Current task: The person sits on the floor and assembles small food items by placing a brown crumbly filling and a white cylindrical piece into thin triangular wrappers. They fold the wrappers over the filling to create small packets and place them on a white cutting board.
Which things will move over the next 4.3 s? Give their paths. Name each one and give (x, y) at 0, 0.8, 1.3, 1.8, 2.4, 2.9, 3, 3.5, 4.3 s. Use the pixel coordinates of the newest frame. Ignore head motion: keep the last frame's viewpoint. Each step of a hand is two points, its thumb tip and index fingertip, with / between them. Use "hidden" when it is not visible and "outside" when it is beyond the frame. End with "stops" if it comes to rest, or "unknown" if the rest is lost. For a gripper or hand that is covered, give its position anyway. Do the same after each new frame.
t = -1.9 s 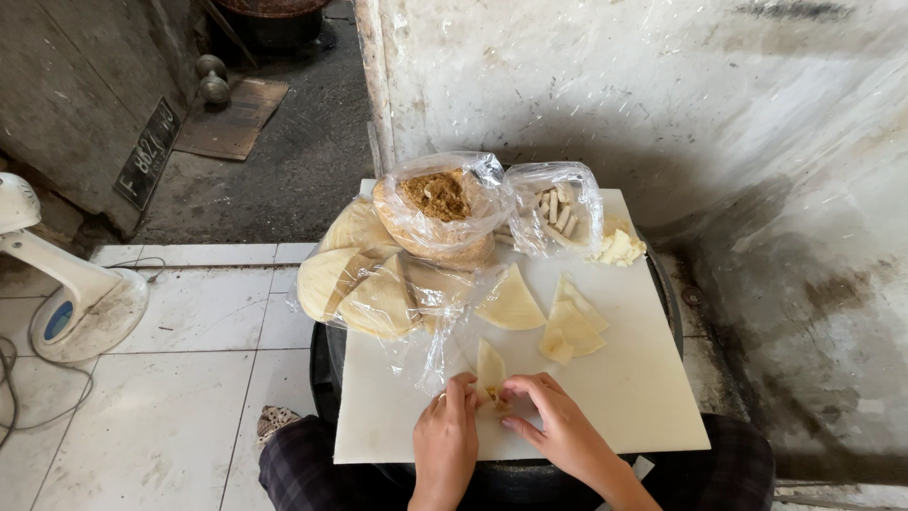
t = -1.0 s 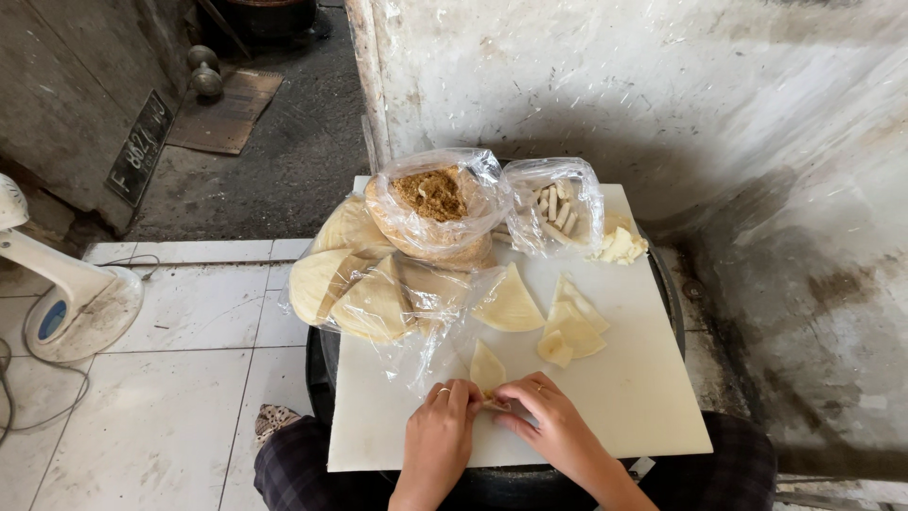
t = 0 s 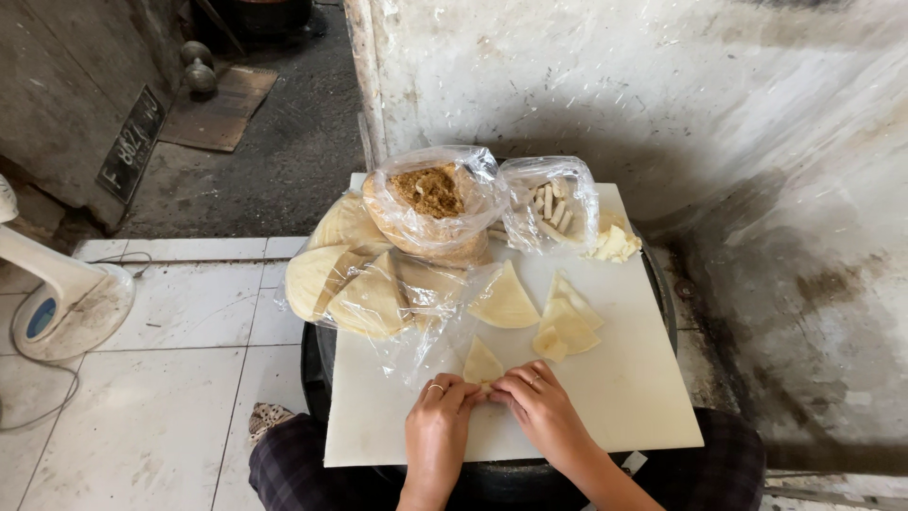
thin pastry wrapper with filling: (482, 369) (480, 376) (481, 386) (473, 364) (553, 285) hidden hidden hidden hidden
thin triangular pastry wrapper: (569, 317) (569, 317) (569, 317) (569, 317) (569, 317) (569, 317) (569, 317) (565, 315) (521, 387)
small pastry wrapper scrap: (549, 343) (549, 343) (549, 343) (549, 343) (549, 343) (549, 343) (549, 343) (551, 350) (611, 321)
left hand: (478, 396)/(473, 392) (472, 398)/(466, 399) (475, 401)/(457, 393) (453, 396)/(440, 380) (479, 440)/(448, 403) (563, 476)/(527, 413) (567, 478)/(542, 420) (536, 442)/(529, 412) (519, 411)/(508, 393)
right hand: (502, 395)/(499, 385) (498, 396)/(491, 390) (508, 417)/(496, 399) (509, 368)/(482, 334) (565, 295)/(572, 280) (602, 301)/(602, 288) (604, 318)/(605, 305) (564, 344)/(568, 336) (613, 321)/(617, 320)

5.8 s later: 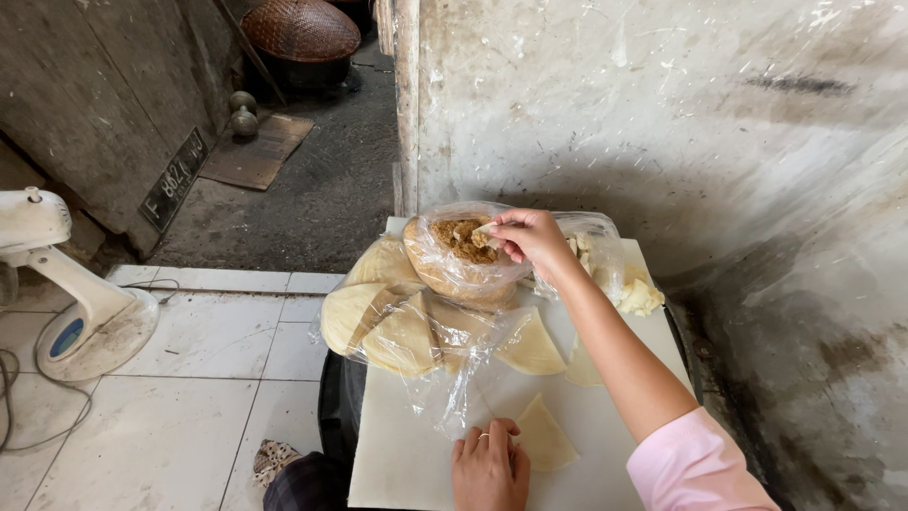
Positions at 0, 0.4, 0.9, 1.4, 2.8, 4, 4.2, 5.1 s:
thin triangular pastry wrapper: (542, 437) (542, 437) (542, 437) (528, 440) (529, 428) (524, 422) (524, 422) (530, 441)
small pastry wrapper scrap: (485, 233) (490, 239) (508, 252) (547, 437) (593, 418) stops
left hand: (514, 447)/(511, 433) (514, 450)/(511, 436) (526, 461)/(512, 429) (520, 468)/(508, 434) (523, 465)/(523, 456) (524, 437)/(516, 438) (523, 436)/(512, 438) (524, 455)/(514, 452)
right hand: (493, 229)/(490, 228) (491, 234)/(487, 232) (523, 254)/(518, 251) (549, 422)/(544, 419) (547, 460)/(556, 440) (540, 443)/(545, 438) (543, 446)/(543, 438) (545, 471)/(544, 460)

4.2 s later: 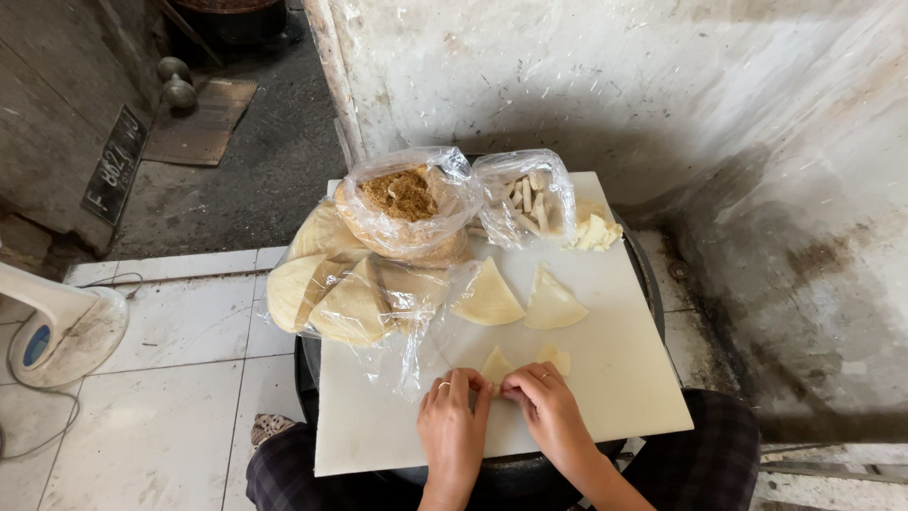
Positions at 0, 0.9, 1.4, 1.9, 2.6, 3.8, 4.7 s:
thin triangular pastry wrapper: (497, 370) (504, 390) (508, 410) (506, 381) hidden hidden hidden
thin triangular pastry wrapper: (553, 302) (553, 302) (553, 302) (553, 302) (553, 302) (548, 285) (576, 277)
left hand: (489, 386)/(479, 389) (492, 404)/(482, 403) (501, 421)/(489, 416) (485, 404)/(468, 386) (492, 406)/(481, 395) (534, 303)/(533, 296) (531, 310)/(523, 306)
right hand: (512, 392)/(510, 385) (514, 417)/(511, 407) (520, 427)/(524, 421) (543, 399)/(516, 354) (557, 234)/(562, 225) (552, 323)/(556, 316) (592, 262)/(595, 258)

